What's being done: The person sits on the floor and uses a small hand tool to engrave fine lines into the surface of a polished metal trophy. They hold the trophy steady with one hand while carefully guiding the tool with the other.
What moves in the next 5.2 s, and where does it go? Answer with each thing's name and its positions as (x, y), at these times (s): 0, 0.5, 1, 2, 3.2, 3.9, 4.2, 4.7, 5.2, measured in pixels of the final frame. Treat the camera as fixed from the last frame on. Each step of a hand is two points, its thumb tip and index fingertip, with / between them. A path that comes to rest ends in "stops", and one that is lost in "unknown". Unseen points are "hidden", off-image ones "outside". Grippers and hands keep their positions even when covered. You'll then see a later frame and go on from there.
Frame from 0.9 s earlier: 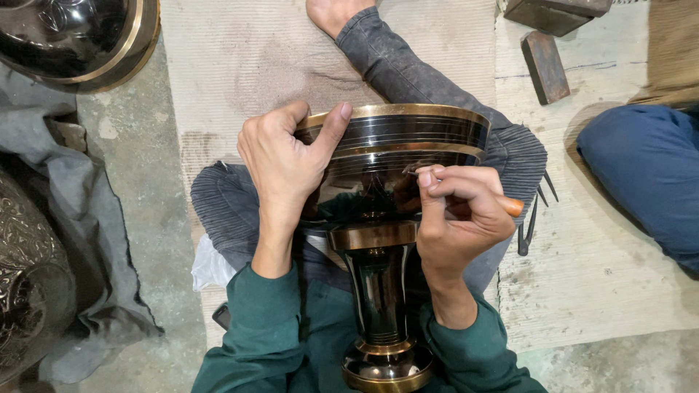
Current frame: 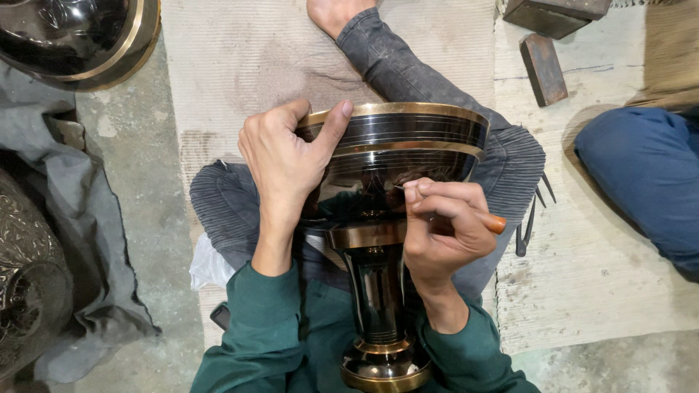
orange-handled engraving tool: (457, 205) (446, 212) (476, 153) (480, 159) (483, 165) (483, 170) (483, 171) (481, 158) (482, 160)
left hand: (350, 101)/(302, 148) (350, 98)/(303, 146) (354, 95)/(313, 126) (356, 94)/(317, 128) (356, 94)/(315, 130) (356, 95)/(316, 128) (355, 95)/(319, 128) (356, 95)/(317, 129) (355, 96)/(324, 125)
right hand: (410, 185)/(415, 204) (403, 195)/(404, 210) (433, 160)/(442, 163) (430, 160)/(441, 177) (433, 171)/(446, 189) (447, 174)/(449, 194) (447, 177)/(452, 198) (433, 162)/(447, 175) (433, 158)/(446, 175)

